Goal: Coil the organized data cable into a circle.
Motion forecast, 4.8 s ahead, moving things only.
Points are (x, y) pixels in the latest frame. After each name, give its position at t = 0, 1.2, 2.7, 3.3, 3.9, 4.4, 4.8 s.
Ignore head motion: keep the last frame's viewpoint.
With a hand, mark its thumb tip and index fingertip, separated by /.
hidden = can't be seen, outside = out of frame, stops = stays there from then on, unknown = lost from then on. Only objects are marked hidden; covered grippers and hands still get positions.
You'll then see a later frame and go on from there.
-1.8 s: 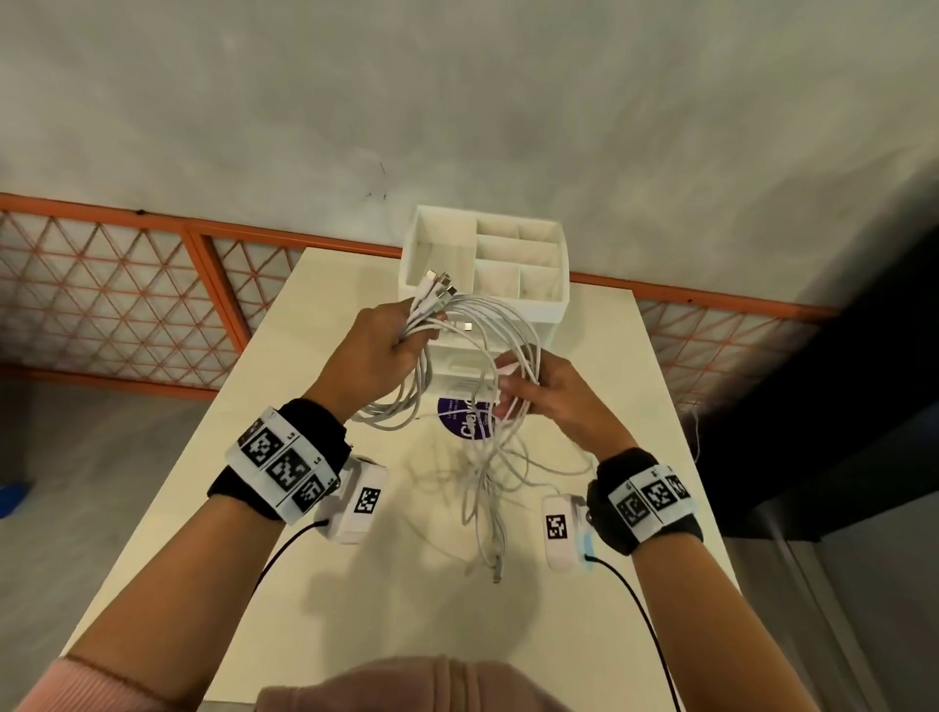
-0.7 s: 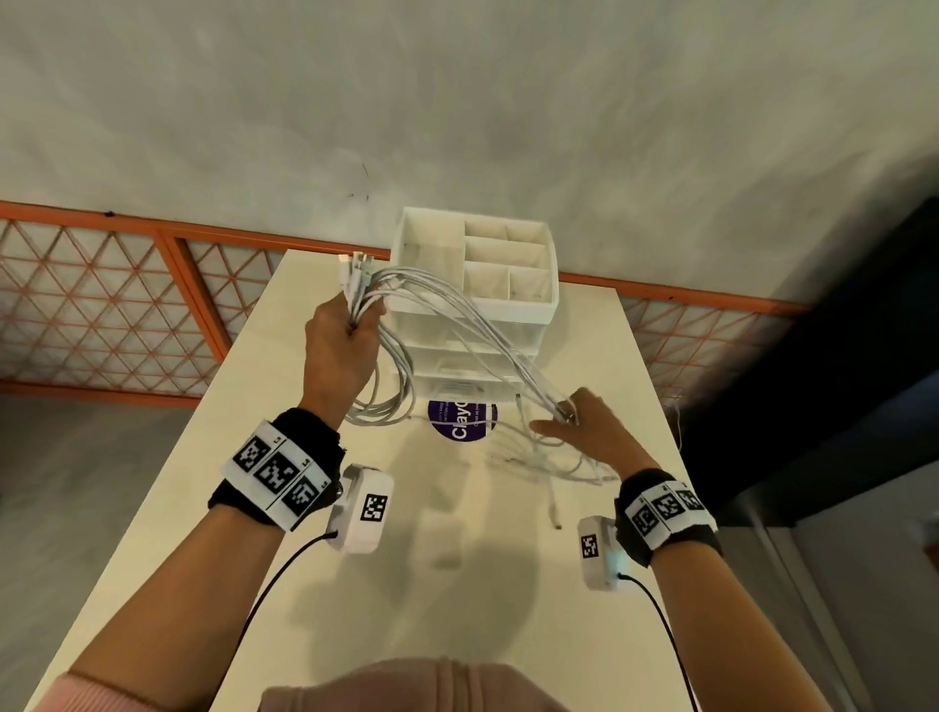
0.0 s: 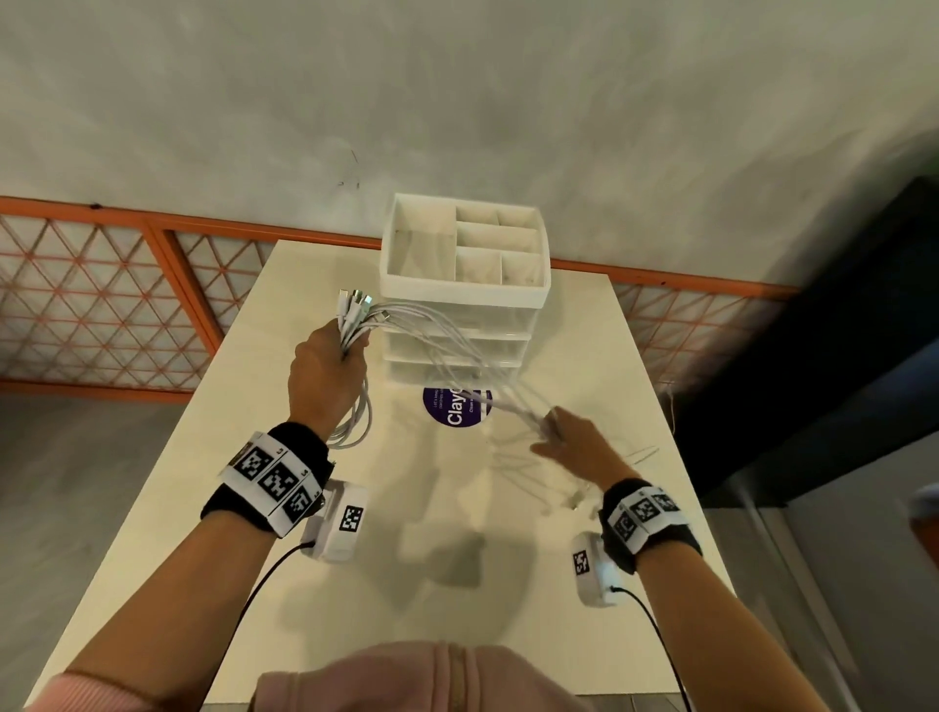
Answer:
bundle of white data cables: (448, 335) (427, 386) (473, 382) (454, 365) (469, 375) (454, 377) (444, 373)
left hand: (360, 331)/(360, 341) (351, 353)/(337, 370) (452, 376)/(449, 378) (405, 331)/(410, 305) (411, 365)/(410, 338) (391, 357)/(387, 328) (384, 352)/(381, 326)
right hand: (532, 445)/(550, 436) (518, 483)/(548, 486) (472, 416)/(461, 398) (503, 408)/(509, 395) (539, 342)/(550, 368) (530, 374)/(563, 394) (547, 401)/(535, 396)

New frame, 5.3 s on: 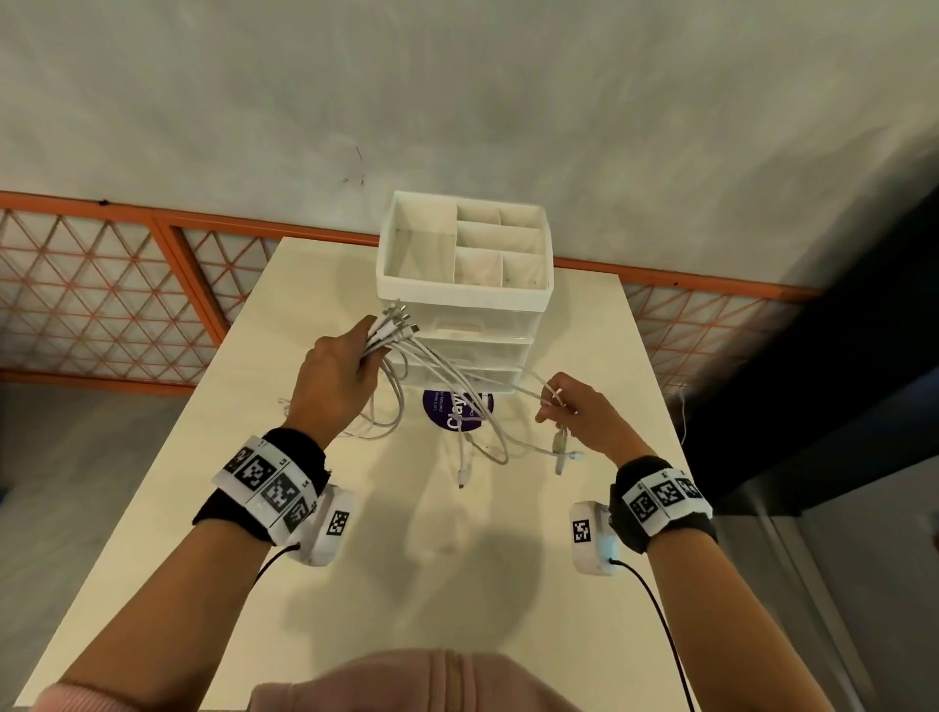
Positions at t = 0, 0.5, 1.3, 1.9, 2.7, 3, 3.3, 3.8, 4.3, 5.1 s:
bundle of white data cables: (437, 367) (452, 401) (431, 393) (453, 378) (470, 352) (468, 365) (463, 373) (460, 403) (467, 379) (429, 348)
left hand: (380, 344)/(380, 321) (420, 363)/(423, 339) (434, 297)/(424, 337) (423, 334)/(452, 363) (442, 341)/(437, 382) (472, 356)/(479, 375) (474, 357)/(472, 390) (498, 389)/(482, 420) (493, 360)/(490, 402) (412, 286)/(426, 328)
right hand: (543, 408)/(548, 405) (517, 378)/(508, 371) (409, 416)/(409, 427) (442, 336)/(475, 380) (487, 329)/(482, 348) (471, 320)/(473, 330) (469, 334)/(477, 322) (439, 322)/(456, 343) (491, 277)/(451, 310) (448, 412)/(457, 417)

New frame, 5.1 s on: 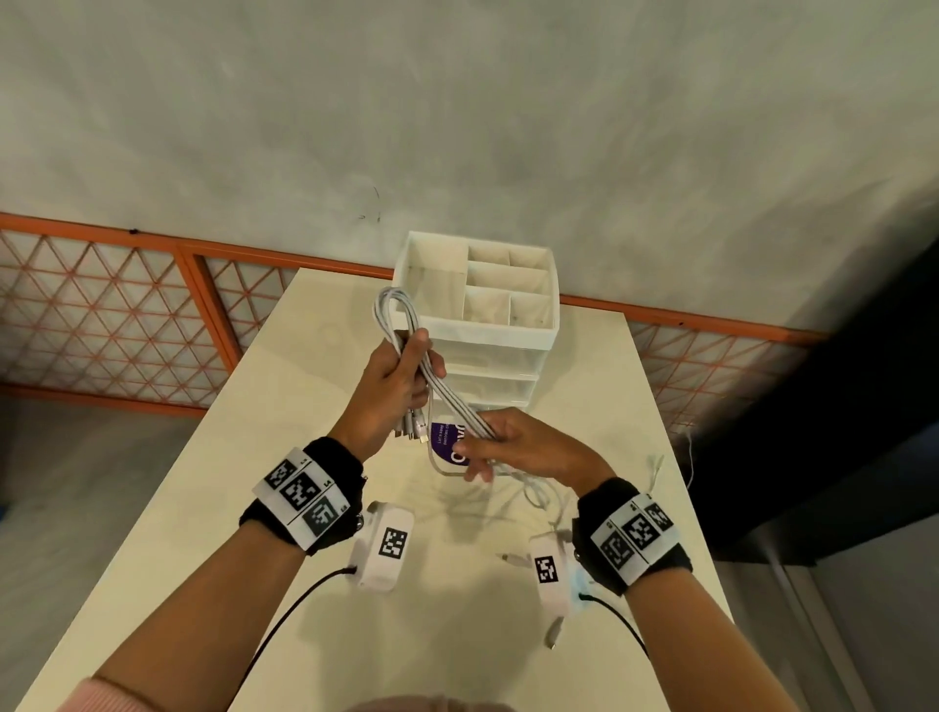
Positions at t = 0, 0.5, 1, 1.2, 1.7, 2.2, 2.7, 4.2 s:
bundle of white data cables: (437, 385) (429, 382) (413, 394) (407, 398) (459, 389) (466, 383) (467, 405) (471, 411)
left hand: (423, 325)/(435, 366) (408, 325)/(427, 363) (381, 303)/(393, 333) (368, 297)/(380, 334) (468, 333)/(452, 372) (483, 348)/(478, 399) (473, 366)/(482, 425) (482, 396)/(454, 439)
right hand: (453, 448)/(461, 453) (464, 426)/(469, 429) (429, 424)/(433, 472) (469, 442)/(482, 484) (467, 394)/(469, 388) (456, 397)/(490, 354) (502, 379)/(512, 400) (512, 454)/(524, 341)

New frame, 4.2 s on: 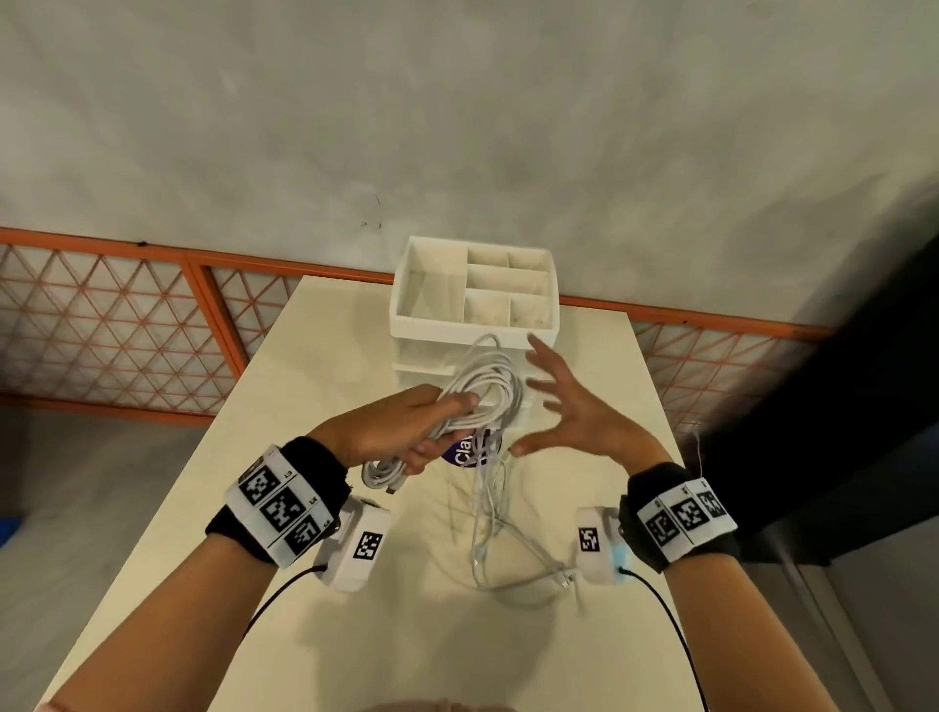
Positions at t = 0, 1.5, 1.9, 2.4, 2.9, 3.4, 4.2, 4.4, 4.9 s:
bundle of white data cables: (469, 411) (446, 389) (400, 369) (397, 380) (387, 387) (454, 388) (450, 422) (467, 440) (468, 444)
left hand: (481, 396)/(454, 439) (472, 368)/(458, 410) (392, 326)/(419, 355) (395, 323)/(405, 341) (374, 318)/(382, 342) (473, 345)/(491, 385) (483, 381)/(462, 435) (455, 368)/(494, 450) (501, 420)/(483, 455)
right hand: (513, 454)/(523, 341) (464, 427)/(462, 377) (451, 415)/(456, 409) (428, 439)/(402, 398) (484, 442)/(475, 439) (476, 394)/(485, 374) (491, 391)/(504, 411) (480, 385)/(484, 398) (467, 378)/(499, 356)

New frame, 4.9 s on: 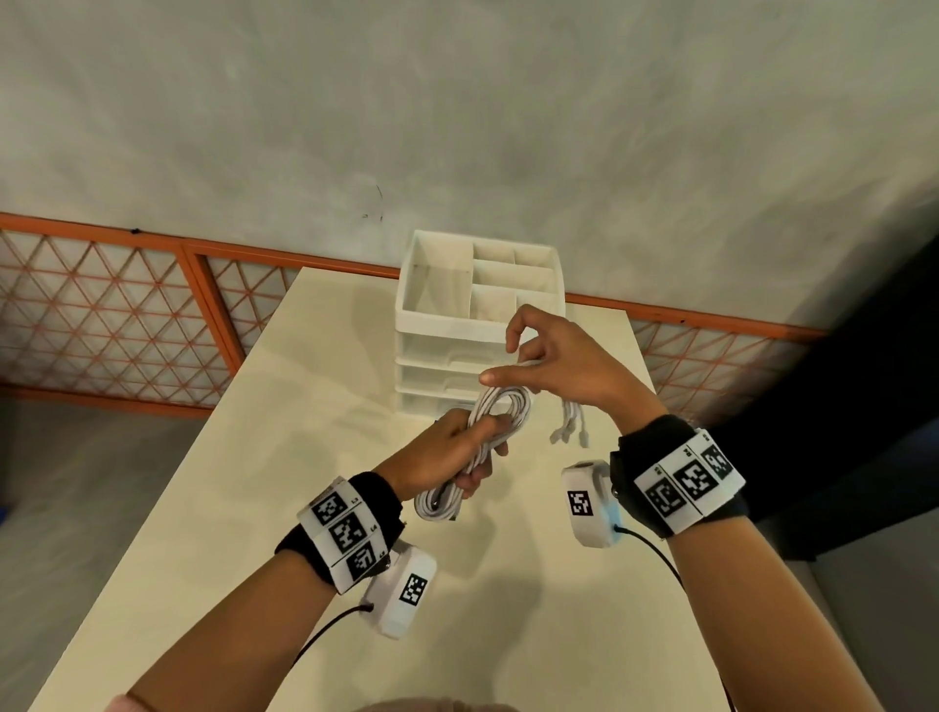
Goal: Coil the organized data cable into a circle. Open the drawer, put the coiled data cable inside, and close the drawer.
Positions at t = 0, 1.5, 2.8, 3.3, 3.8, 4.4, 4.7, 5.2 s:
bundle of white data cables: (478, 440) (458, 416) (471, 421) (474, 448) (482, 457) (524, 446) (542, 449) (466, 393)
translucent plastic drawer: (458, 383) (458, 383) (458, 383) (458, 383) (458, 383) (498, 326) (493, 341) (458, 370)
left hand: (512, 416)/(493, 452) (482, 374)/(505, 409) (475, 357)/(485, 334) (485, 367)/(471, 387) (473, 369)/(467, 399) (452, 365)/(474, 383) (452, 385)/(471, 403) (451, 417)/(474, 428)
right hand: (479, 375)/(510, 353) (488, 387)/(477, 395) (449, 468)/(463, 472) (465, 483)/(479, 489) (457, 482)/(486, 485) (506, 459)/(521, 468) (522, 461)/(535, 468) (463, 416)/(473, 415)

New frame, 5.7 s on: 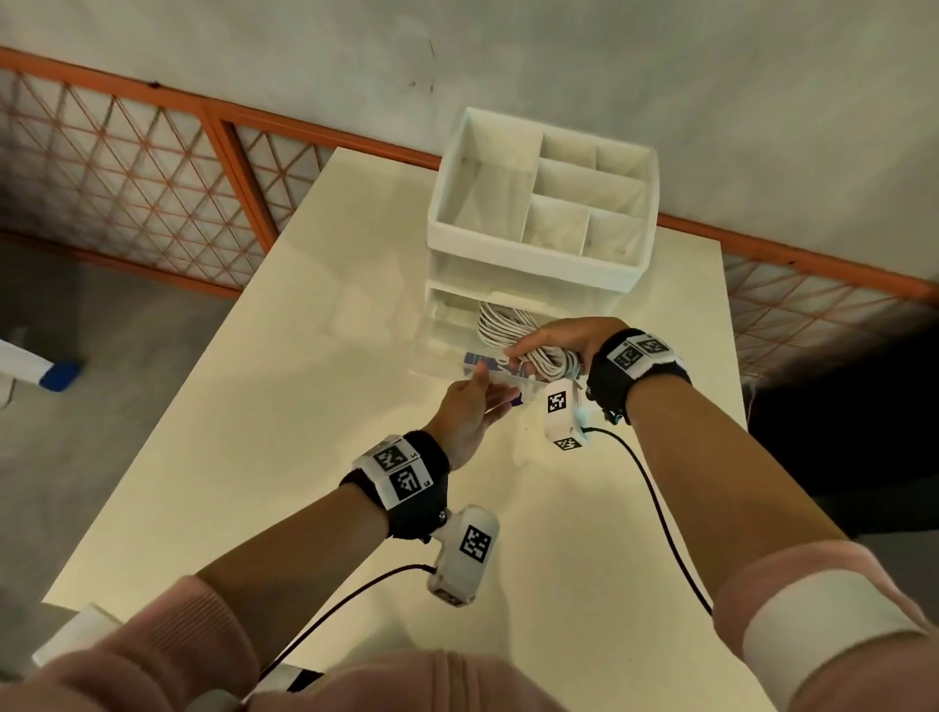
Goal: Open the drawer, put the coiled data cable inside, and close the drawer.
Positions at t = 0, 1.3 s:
bundle of white data cables: (522, 339) (542, 335)
translucent plastic drawer: (484, 344) (506, 336)
right hand: (507, 357)/(515, 368) (592, 403)/(598, 387)

